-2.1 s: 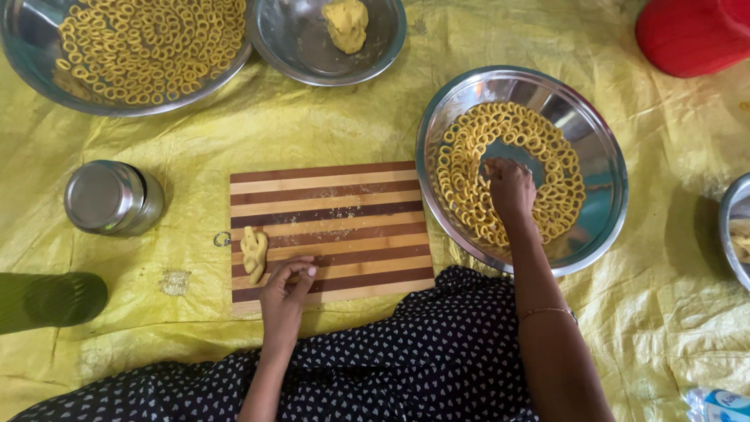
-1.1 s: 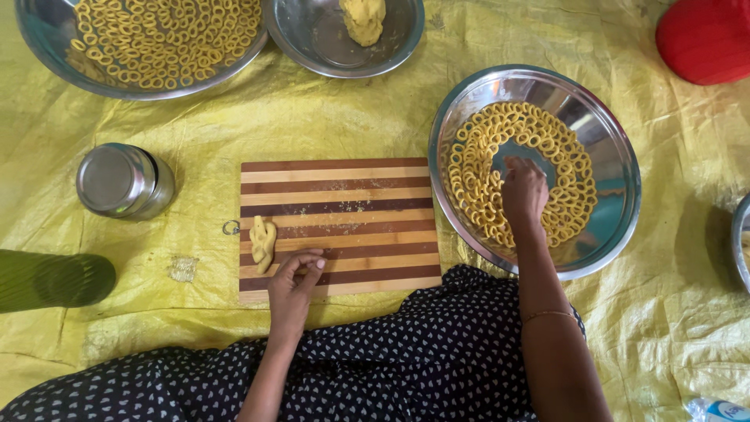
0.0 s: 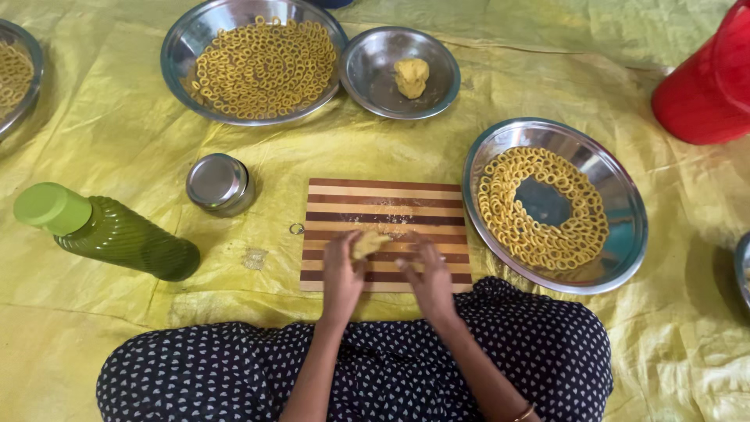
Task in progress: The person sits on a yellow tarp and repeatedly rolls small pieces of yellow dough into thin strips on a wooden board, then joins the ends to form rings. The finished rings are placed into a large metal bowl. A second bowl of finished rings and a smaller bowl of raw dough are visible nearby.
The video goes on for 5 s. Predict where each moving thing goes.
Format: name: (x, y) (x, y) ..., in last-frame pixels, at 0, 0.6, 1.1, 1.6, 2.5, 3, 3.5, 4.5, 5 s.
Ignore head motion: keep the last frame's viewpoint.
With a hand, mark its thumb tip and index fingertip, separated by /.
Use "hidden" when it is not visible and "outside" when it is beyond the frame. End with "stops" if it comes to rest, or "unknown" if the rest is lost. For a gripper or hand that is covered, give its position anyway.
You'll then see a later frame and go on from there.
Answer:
thick folded yellow dough strip: (369, 244) (386, 263) (398, 266) (397, 257) (319, 226) (329, 231) (333, 236) stops
left hand: (364, 256)/(359, 234) (388, 264)/(378, 247) (385, 268)/(388, 257) (368, 258)/(367, 247) (286, 233)/(282, 223) (313, 237)/(312, 226) (410, 263)/(412, 245) (376, 254)/(372, 247) (382, 260)/(385, 252)
right hand: (405, 261)/(410, 240) (397, 269)/(411, 248) (423, 254)/(416, 245) (444, 253)/(453, 245) (325, 234)/(343, 224) (354, 216)/(349, 220) (414, 218)/(401, 221) (400, 260)/(400, 252) (417, 263)/(416, 252)

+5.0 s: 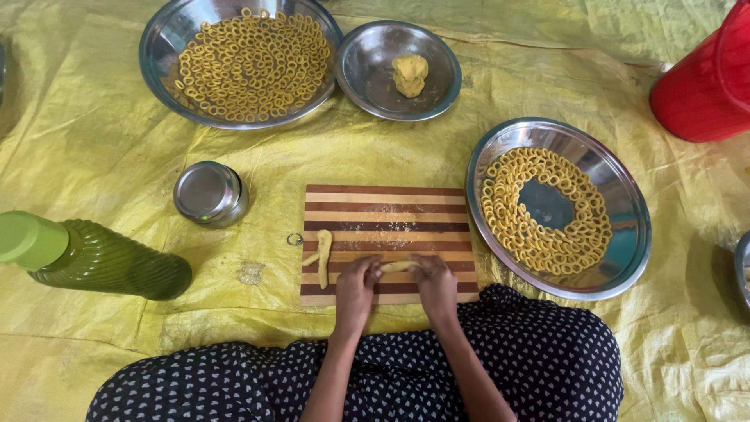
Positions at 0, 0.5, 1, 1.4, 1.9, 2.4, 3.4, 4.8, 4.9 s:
thin yellow dough strip: (397, 266) (391, 267) (401, 220) (399, 198) (402, 231) (406, 270) (411, 200) (404, 273) (404, 270)
left hand: (377, 270)/(381, 261) (383, 283)/(370, 239) (390, 283)/(365, 232) (393, 281)/(368, 232) (391, 284)/(362, 234) (359, 265)/(338, 230) (365, 260)/(320, 219) (374, 268)/(324, 230) (388, 275)/(339, 227)
right hand: (414, 272)/(412, 260) (393, 266)/(403, 243) (385, 191)/(404, 164) (385, 153)/(411, 131) (379, 224)/(399, 196) (385, 300)/(400, 267) (373, 155)/(395, 137) (392, 290)/(413, 264) (394, 286)/(419, 261)

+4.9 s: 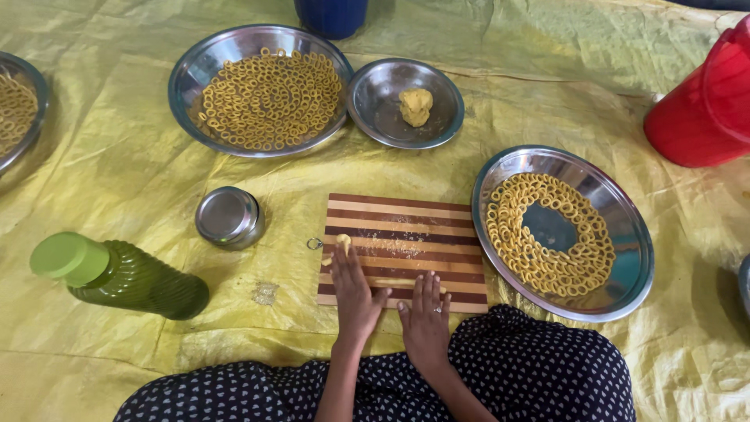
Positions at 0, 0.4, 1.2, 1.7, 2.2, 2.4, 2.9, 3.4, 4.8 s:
thin yellow dough strip: (410, 286) (416, 248) (425, 212) (413, 251) (418, 280) (418, 272) (427, 226) (427, 226) (432, 236)
left hand: (395, 291)/(348, 245) (398, 303)/(362, 239) (405, 289)/(368, 237) (403, 298)/(366, 241) (400, 299)/(369, 244) (399, 294)/(371, 241) (406, 287)/(371, 239) (405, 288)/(371, 241) (383, 272)/(361, 239)
right hand: (401, 302)/(424, 277) (412, 235)/(430, 214) (422, 166)/(442, 149) (409, 246)/(427, 219) (395, 297)/(408, 265) (393, 274)/(407, 248) (404, 189)/(422, 170) (399, 187)/(417, 167) (387, 206)/(405, 185)

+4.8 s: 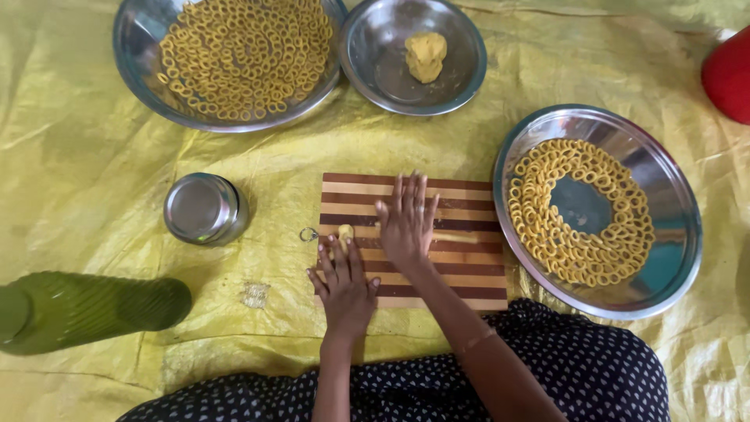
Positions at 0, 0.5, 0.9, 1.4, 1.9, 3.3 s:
thin yellow dough strip: (434, 236) (427, 201) (428, 238) (428, 271) (424, 217) (422, 255)
left hand: (376, 278)/(350, 240) (374, 272)/(347, 237) (376, 279)/(348, 241) (377, 278)/(349, 239) (392, 288)/(352, 240) (397, 306)/(348, 243)
right hand: (381, 201)/(403, 173) (378, 146)/(404, 117) (367, 214)/(391, 185) (373, 281)/(382, 245) (370, 176)/(392, 153) (432, 265)/(452, 235)

